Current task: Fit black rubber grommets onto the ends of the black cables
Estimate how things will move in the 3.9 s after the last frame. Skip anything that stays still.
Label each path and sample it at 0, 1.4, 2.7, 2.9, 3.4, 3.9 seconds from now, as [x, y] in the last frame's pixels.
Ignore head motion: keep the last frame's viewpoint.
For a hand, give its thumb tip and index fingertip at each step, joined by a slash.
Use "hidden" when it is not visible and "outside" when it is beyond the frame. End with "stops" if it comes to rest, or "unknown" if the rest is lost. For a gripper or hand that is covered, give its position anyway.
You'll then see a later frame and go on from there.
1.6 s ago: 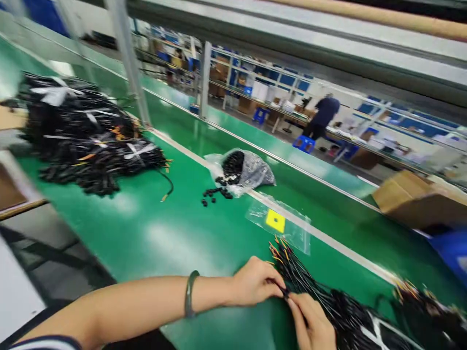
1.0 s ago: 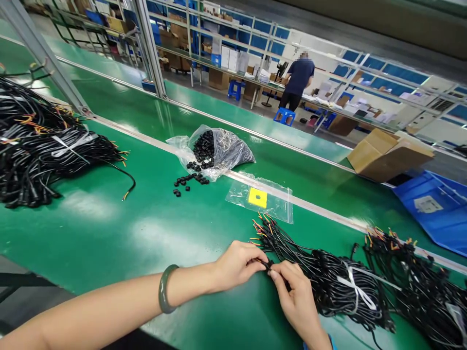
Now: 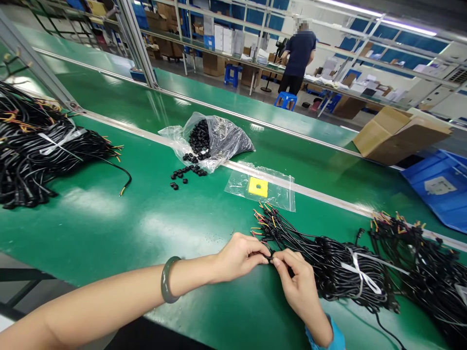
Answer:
tied bundle of black cables: [340, 268] [340, 268] [328, 268] [329, 274] [338, 289] [440, 286]
black rubber grommet: [271, 258] [272, 256] [264, 263] [263, 263] [279, 262] [300, 261]
black cable with stripped wires: [277, 261] [277, 259] [283, 274] [283, 274] [303, 270] [331, 265]
left hand: [269, 259]/[272, 261] [272, 259]/[272, 257] [242, 200]/[243, 196] [242, 201]/[243, 195] [244, 203]/[243, 197] [244, 202]/[240, 193]
right hand: [276, 257]/[272, 266] [276, 259]/[271, 262] [354, 285]/[349, 251] [357, 292]/[359, 263] [361, 311]/[379, 292] [460, 319]/outside

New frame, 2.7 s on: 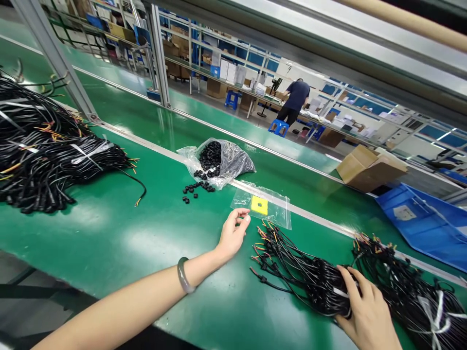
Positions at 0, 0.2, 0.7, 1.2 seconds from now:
tied bundle of black cables: [321, 282] [323, 287] [329, 299] [398, 288]
black rubber grommet: [263, 279] [262, 279] [279, 277] [299, 274]
black cable with stripped wires: [281, 290] [281, 289] [301, 284] [325, 277]
right hand: [343, 300]/[338, 266] [346, 306]/[346, 276] [350, 322]/[363, 299] [419, 318]/[463, 306]

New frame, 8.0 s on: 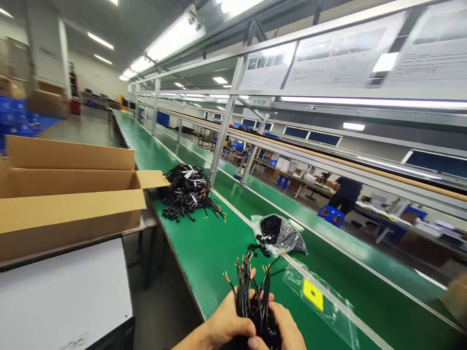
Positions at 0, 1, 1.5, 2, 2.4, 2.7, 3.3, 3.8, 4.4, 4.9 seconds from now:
tied bundle of black cables: [255, 316] [214, 335] [360, 346] outside outside outside outside outside stops
clear zip bag with yellow block: [314, 295] [314, 295] [314, 295] [314, 295] [314, 295] [314, 295] [314, 295] [302, 279] [289, 277] [289, 277]
left hand: [251, 332]/[259, 278] [215, 242]/[217, 271] [313, 292]/[305, 297] [311, 317]/[308, 312] [289, 288]/[289, 286] [289, 293]/[289, 296] [284, 296]/[290, 301] [285, 296]/[287, 278] [263, 251]/[265, 249] [274, 255]/[276, 255]
right hand: [250, 333]/[257, 300] [262, 348]/[261, 293] outside/[354, 331] outside outside outside [369, 339]/[366, 342] [348, 341]/[345, 349] [343, 339]/[340, 339] [338, 329]/[333, 331]

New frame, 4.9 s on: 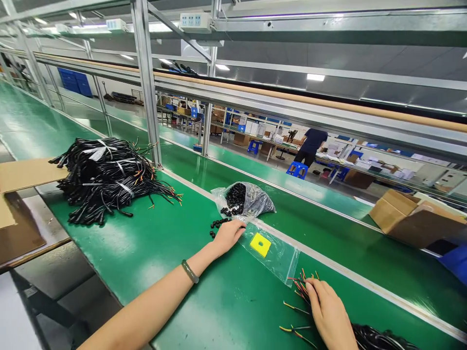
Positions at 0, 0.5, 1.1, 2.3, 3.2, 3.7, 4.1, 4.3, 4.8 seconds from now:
black rubber grommet: hidden [256, 241] [265, 246] [283, 279] [298, 282] [299, 289] [300, 293] stops
black cable with stripped wires: [303, 283] [299, 283] [302, 283] [301, 289] [308, 287] [306, 292] [306, 296] stops
left hand: [243, 230]/[246, 228] [253, 243]/[257, 248] [263, 247]/[267, 246] [282, 277]/[283, 277] [303, 287]/[300, 280] [301, 293]/[294, 278] [304, 298]/[292, 283] stops
right hand: [307, 286]/[303, 285] [305, 286]/[300, 284] [304, 285]/[300, 285] [301, 288]/[298, 292] [310, 291]/[306, 286] [308, 296]/[300, 294] [306, 296]/[299, 301] stops

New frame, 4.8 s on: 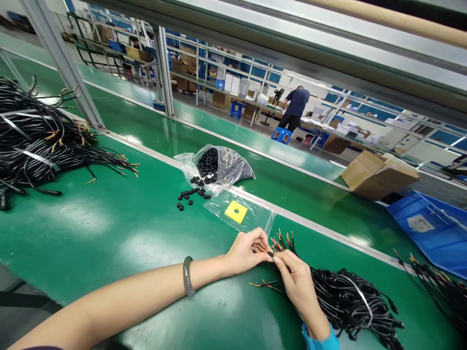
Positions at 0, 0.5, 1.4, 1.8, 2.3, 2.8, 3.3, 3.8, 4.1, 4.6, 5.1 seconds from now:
black rubber grommet: [271, 255] [273, 255] [280, 246] [291, 231] [297, 228] [311, 233] stops
black rubber grommet: hidden hidden hidden hidden hidden hidden hidden hidden [238, 214] [244, 219] [251, 225]
black cable with stripped wires: [277, 258] [276, 257] [282, 251] [292, 243] [298, 241] [315, 254] stops
black cable with stripped wires: hidden hidden hidden hidden hidden hidden [299, 240] [289, 243] [279, 245] stops
left hand: [276, 260]/[265, 247] [275, 262]/[264, 245] [272, 256]/[267, 229] [271, 256]/[270, 245] [272, 252]/[272, 243] [269, 253]/[270, 245] [240, 223]/[242, 216] [204, 201]/[211, 198] [236, 216]/[238, 216] [238, 220]/[232, 224] [237, 219]/[234, 224]
right hand: [276, 257]/[269, 259] [277, 257]/[270, 260] [286, 253]/[283, 248] [294, 244]/[295, 246] [301, 244]/[302, 243] [302, 254]/[300, 255] [299, 246]/[301, 245] [291, 249]/[290, 242] [282, 251]/[280, 246] [281, 251]/[278, 248] [280, 252]/[275, 249]

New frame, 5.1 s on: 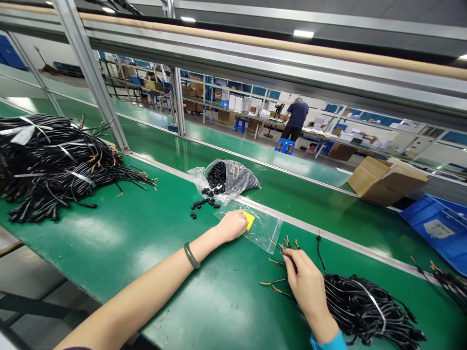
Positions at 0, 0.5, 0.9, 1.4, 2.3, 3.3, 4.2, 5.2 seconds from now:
black rubber grommet: [258, 231] [266, 237] [267, 240] [268, 242] [274, 252] [280, 260] [279, 258] [283, 255]
black cable with stripped wires: [284, 250] [284, 253] [283, 254] [284, 256] [285, 259] [284, 263] [284, 261] [287, 259]
left hand: [245, 226]/[243, 231] [270, 234]/[269, 237] [270, 237]/[270, 239] [271, 241]/[271, 242] [276, 254]/[276, 248] [280, 263]/[272, 247] [283, 264]/[273, 245] [280, 264]/[274, 237]
right hand: [287, 256]/[283, 254] [290, 259]/[285, 257] [289, 260]/[284, 258] [289, 260]/[284, 257] [287, 261]/[283, 260] [286, 261]/[281, 270] [285, 262]/[280, 261] [287, 260]/[283, 260]

